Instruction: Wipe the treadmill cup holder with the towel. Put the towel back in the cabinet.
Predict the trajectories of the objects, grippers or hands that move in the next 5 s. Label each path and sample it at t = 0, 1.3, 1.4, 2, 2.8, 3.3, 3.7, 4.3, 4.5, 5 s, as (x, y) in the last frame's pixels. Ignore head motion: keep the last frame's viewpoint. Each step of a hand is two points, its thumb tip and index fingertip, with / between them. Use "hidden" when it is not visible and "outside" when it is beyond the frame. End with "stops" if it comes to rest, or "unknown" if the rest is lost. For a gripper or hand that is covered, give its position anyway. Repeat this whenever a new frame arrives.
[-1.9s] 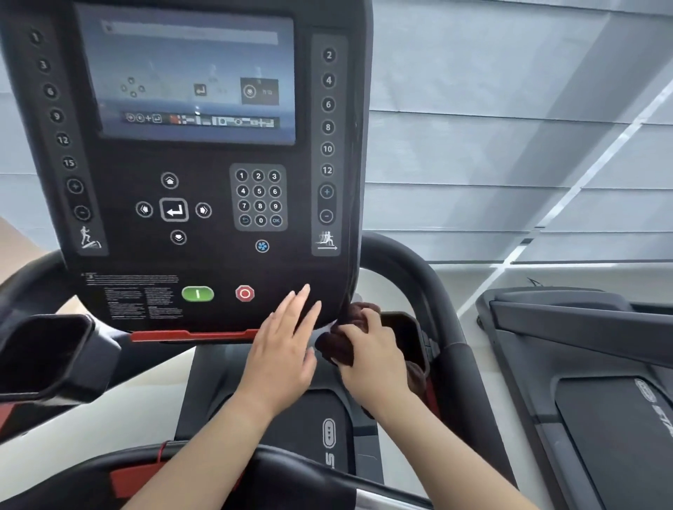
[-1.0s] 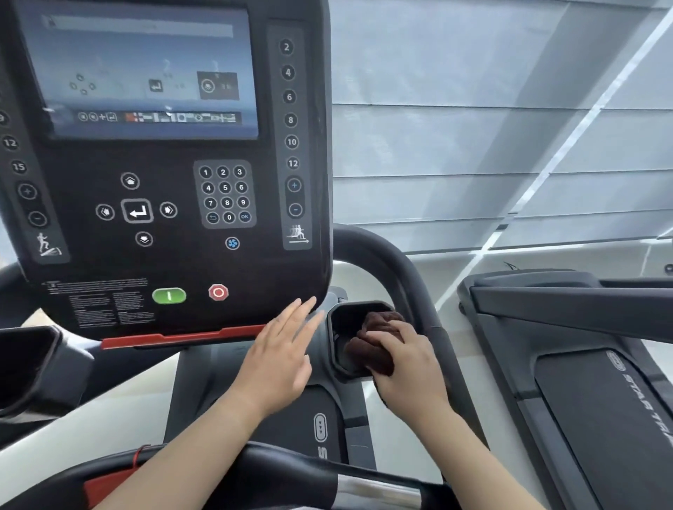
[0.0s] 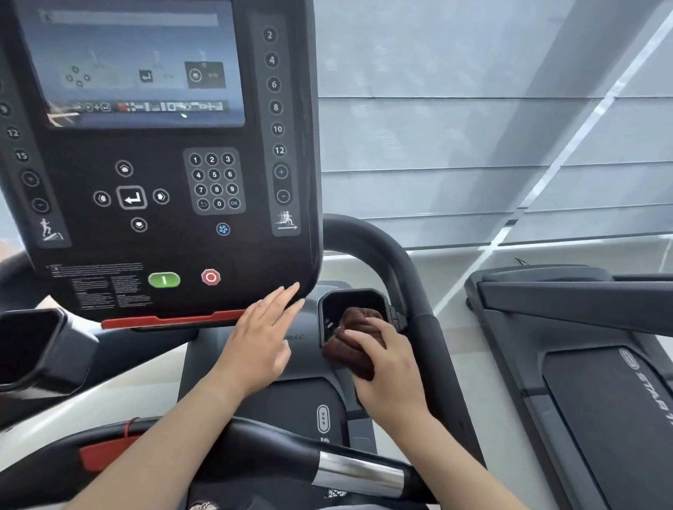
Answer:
dark brown towel: (352, 343) (370, 317) (374, 325) (357, 391) outside hidden hidden hidden hidden hidden
left hand: (280, 346)/(299, 303) (276, 349)/(298, 308) (280, 344)/(299, 302) (301, 387)/(321, 333) outside unknown
right hand: (350, 366)/(346, 334) (358, 303)/(355, 278) (359, 310)/(358, 283) (346, 397)/(357, 356) outside unknown

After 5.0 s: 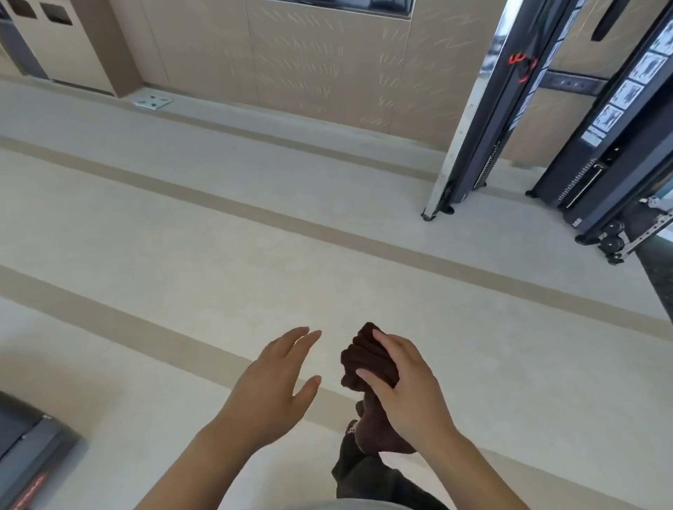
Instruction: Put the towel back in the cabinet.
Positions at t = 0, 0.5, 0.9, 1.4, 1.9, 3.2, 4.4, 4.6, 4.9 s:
dark brown towel: (371, 379) (337, 233) (267, 161) (246, 106) (203, 78) (120, 22) outside outside outside
left hand: (319, 372)/(321, 324) (306, 226)/(303, 212) (240, 154)/(236, 148) (232, 101)/(230, 98) (192, 76)/(189, 74) (110, 21)/(107, 20) outside outside outside
right hand: (361, 368)/(371, 328) (329, 226)/(332, 211) (261, 158)/(263, 148) (242, 106)/(245, 99) (198, 77)/(197, 73) (115, 21)/(114, 17) outside outside outside

